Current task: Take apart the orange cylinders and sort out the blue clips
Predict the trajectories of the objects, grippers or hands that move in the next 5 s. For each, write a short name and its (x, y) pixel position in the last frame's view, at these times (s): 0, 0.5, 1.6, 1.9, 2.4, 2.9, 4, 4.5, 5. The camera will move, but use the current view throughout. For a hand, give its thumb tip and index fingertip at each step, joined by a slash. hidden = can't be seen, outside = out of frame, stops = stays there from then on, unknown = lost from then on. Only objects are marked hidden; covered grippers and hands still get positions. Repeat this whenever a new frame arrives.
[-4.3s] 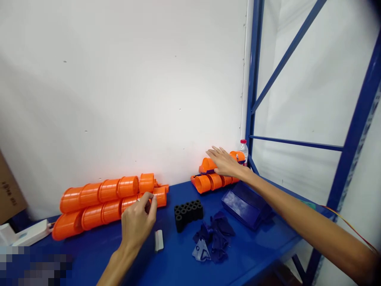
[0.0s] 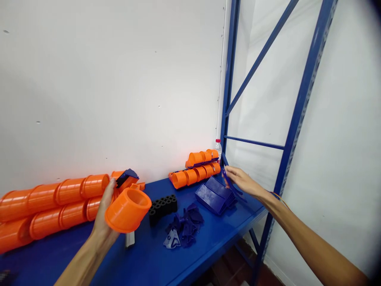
orange cylinder dispenser body: (127, 207) (132, 210) (135, 210) (134, 210) (137, 212) (137, 212) (111, 222) (123, 217) (133, 212)
flat blue side plate: (229, 180) (207, 196) (217, 198) (206, 202) (213, 191) (216, 194) stops
small blue clip: (131, 173) (133, 177) (135, 177) (134, 177) (137, 177) (138, 177) (167, 169) (192, 210) hidden
black foam roller: (122, 179) (124, 181) (127, 181) (126, 181) (129, 181) (130, 181) (121, 183) (129, 184) (136, 186)
left hand: (117, 183)/(132, 180) (118, 185)/(133, 183) (122, 184)/(136, 183) (122, 184)/(136, 183) (125, 185)/(139, 182) (126, 184)/(139, 182) (122, 182)/(126, 186) unknown
right hand: (223, 171)/(225, 179) (214, 193)/(215, 199) (214, 191)/(212, 194) (203, 191)/(203, 192) (219, 185)/(221, 185) (215, 178)/(217, 179) (167, 170)/(168, 178) (192, 207)/(192, 210) (175, 186)/(171, 187)

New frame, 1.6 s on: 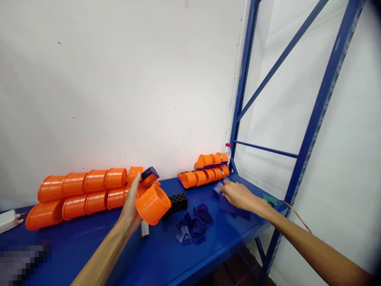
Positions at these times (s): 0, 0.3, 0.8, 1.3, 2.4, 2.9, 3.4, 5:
orange cylinder dispenser body: (152, 201) (151, 201) (153, 203) (154, 203) (133, 209) (142, 205) (149, 203) (140, 195)
flat blue side plate: (227, 199) (215, 201) (223, 192) (225, 195) stops
small blue clip: (153, 171) (152, 171) (154, 171) (156, 171) (181, 167) (202, 207) hidden hidden
black foam roller: (146, 174) (145, 173) (148, 174) (149, 174) (141, 175) (147, 177) (153, 179) (175, 207)
left hand: (142, 176)/(153, 176) (142, 176)/(154, 176) (144, 177)/(156, 176) (146, 176)/(156, 176) (143, 174)/(146, 179) unknown
right hand: (224, 192)/(222, 195) (213, 191)/(212, 192) (229, 187)/(230, 187) (225, 179)/(226, 180) (181, 167)/(181, 175) (203, 204)/(202, 207) (189, 183)/(185, 183) (175, 213)/(176, 212)

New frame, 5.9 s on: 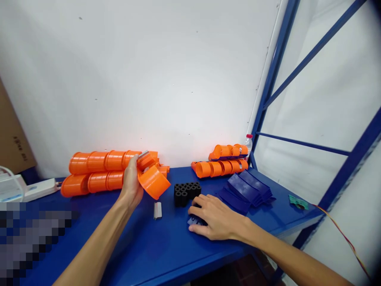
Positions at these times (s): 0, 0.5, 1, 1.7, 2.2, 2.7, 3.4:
orange cylinder dispenser body: (153, 179) (155, 187) (158, 198) (133, 174) (136, 175) (161, 174) (175, 173)
small metal blade: (143, 155) (154, 158) (165, 161) (170, 175) (159, 213) stops
right hand: (190, 232)/(191, 220) (202, 235)/(198, 220) (174, 164)/(178, 166) (173, 180)/(179, 187) (155, 207)/(164, 201) (166, 183)/(157, 165) (174, 179)/(173, 168)

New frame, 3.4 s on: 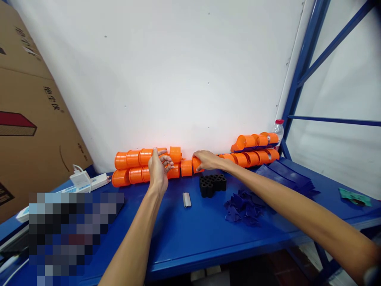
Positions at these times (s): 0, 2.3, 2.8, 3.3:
orange cylinder dispenser body: (245, 142) (199, 170) (192, 176) (200, 180)
flat blue side plate: hidden (218, 186) (210, 181) hidden
left hand: (156, 145)/(166, 151) (194, 153)/(208, 159) (188, 151)/(204, 162) (194, 152)/(194, 161)
right hand: (197, 170)/(195, 160) (205, 155)/(212, 163) (207, 153)/(208, 160) (204, 163)/(208, 168)

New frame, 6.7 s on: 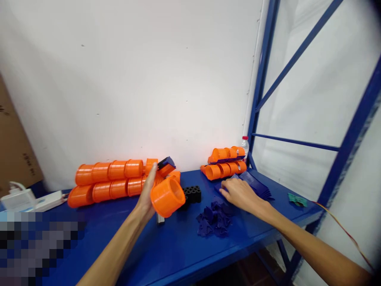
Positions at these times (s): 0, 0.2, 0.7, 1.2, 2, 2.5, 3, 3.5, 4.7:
orange cylinder dispenser body: (167, 194) (169, 195) (174, 202) (176, 203) (177, 200) (168, 199) (173, 205) hidden (160, 193)
small blue clip: (170, 161) (169, 164) (175, 171) (178, 170) (180, 166) (208, 182) hidden hidden hidden
black foam roller: (163, 164) (164, 167) (171, 172) (174, 171) (175, 168) (163, 168) (171, 172) (193, 170) (192, 194)
left hand: (158, 164)/(172, 167) (163, 165)/(171, 170) (171, 169)/(169, 178) (172, 168)/(171, 180) (169, 164)/(170, 172) (160, 166)/(162, 176) (169, 169)/(168, 181) unknown
right hand: (221, 189)/(224, 191) (188, 173)/(190, 172) (177, 176)/(178, 176) (179, 175)/(181, 175) (185, 167)/(186, 172) (209, 182)/(209, 182) (194, 167)/(193, 167) (198, 172)/(198, 170) (191, 202)/(190, 194)

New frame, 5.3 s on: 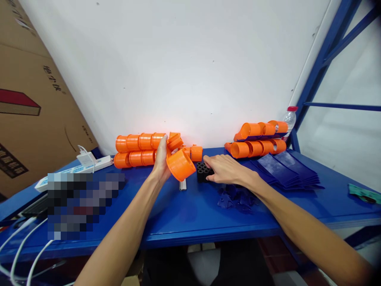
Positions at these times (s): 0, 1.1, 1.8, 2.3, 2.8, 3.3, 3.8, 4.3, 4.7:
orange cylinder dispenser body: (180, 162) (183, 167) (191, 136) (181, 138) (186, 136) stops
orange cylinder dispenser with blue plate: (250, 130) (250, 130) (250, 130) (250, 130) (250, 130) (223, 137) (171, 149) (200, 167) (200, 168)
right hand: (208, 177)/(208, 168) (200, 179)/(183, 157) (196, 146)/(193, 131) (182, 144)/(182, 131) (246, 126)/(237, 117) unknown

